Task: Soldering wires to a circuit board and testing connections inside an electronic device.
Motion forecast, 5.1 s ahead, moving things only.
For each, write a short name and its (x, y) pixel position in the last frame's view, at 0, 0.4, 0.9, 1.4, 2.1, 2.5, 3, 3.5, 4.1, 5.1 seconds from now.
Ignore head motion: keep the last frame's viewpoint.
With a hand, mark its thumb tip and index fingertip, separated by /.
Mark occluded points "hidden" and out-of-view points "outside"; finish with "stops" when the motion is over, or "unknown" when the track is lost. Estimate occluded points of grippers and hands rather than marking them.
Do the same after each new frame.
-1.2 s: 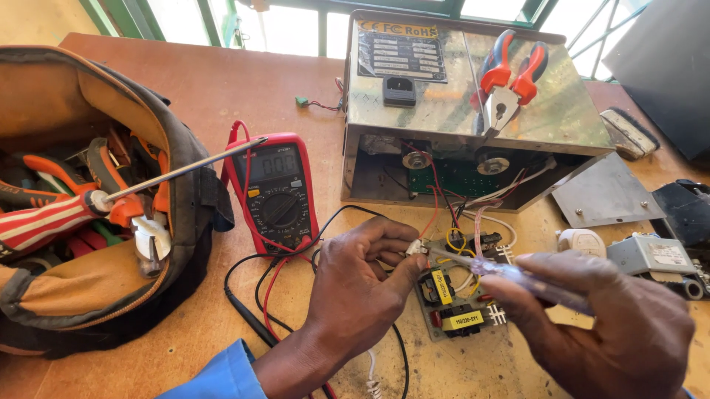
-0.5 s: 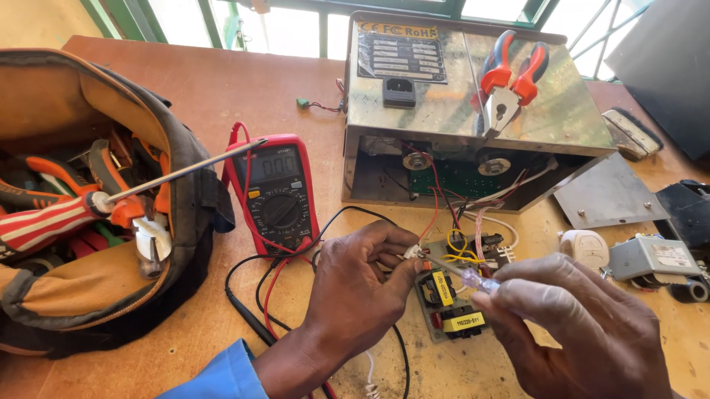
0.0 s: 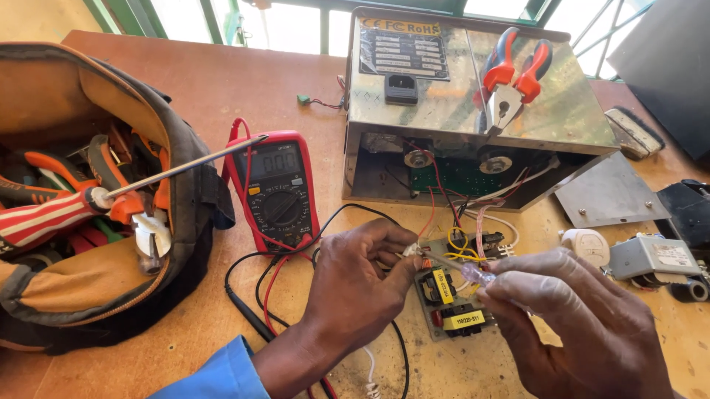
clear-handled tester screwdriver: (484, 278) (482, 281) (488, 277) (489, 281) (573, 211) (500, 224) (523, 213) (511, 233) (516, 281) (490, 264)
small white terminal block: (412, 250) (412, 252) (414, 253) (415, 250) (412, 245) (417, 249) (412, 254) (436, 248) (433, 249) (440, 259)
yellow wire: (463, 255) (463, 255) (463, 255) (463, 255) (463, 255) (463, 255) (463, 255) (472, 259) (473, 250) (475, 265)
left hand: (420, 259)/(420, 247) (419, 260)/(419, 247) (425, 263)/(421, 250) (426, 261)/(422, 250) (421, 254)/(418, 243) (430, 259)/(422, 249) (421, 263)/(413, 249) (441, 255)/(435, 244) (440, 256)/(436, 243) (446, 261)/(442, 241)
right hand: (480, 297)/(493, 296) (486, 284)/(503, 279) (490, 283)/(516, 279) (498, 292)/(504, 293) (569, 228)/(601, 236) (512, 214)/(501, 269) (495, 231)/(508, 206) (484, 252)/(480, 231) (495, 278)/(477, 272) (480, 261)/(459, 259)

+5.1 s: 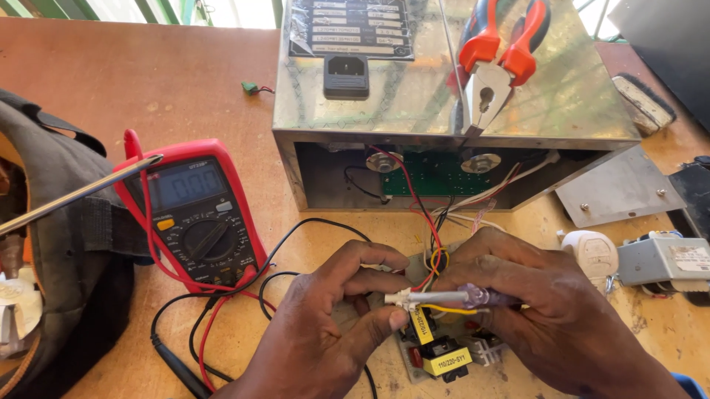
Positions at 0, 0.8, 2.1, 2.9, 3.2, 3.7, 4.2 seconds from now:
clear-handled tester screwdriver: (470, 297) (464, 298) (460, 291) (510, 303) (493, 316) (478, 336) (469, 337)
small white terminal block: (404, 300) (406, 306) (404, 304) (396, 295) (398, 294) (397, 294) (388, 291)
left hand: (409, 310)/(408, 271) (403, 321)/(413, 287) (410, 316)/(410, 301) (401, 304)/(405, 284) (401, 304)/(406, 282) (397, 309)/(405, 288) (386, 304)/(394, 287)
right hand: (457, 294)/(432, 289) (456, 297)/(434, 296) (472, 299)/(431, 267) (608, 398)/(598, 310) (541, 365)/(570, 338) (496, 392)/(521, 342) (494, 341)/(500, 325)

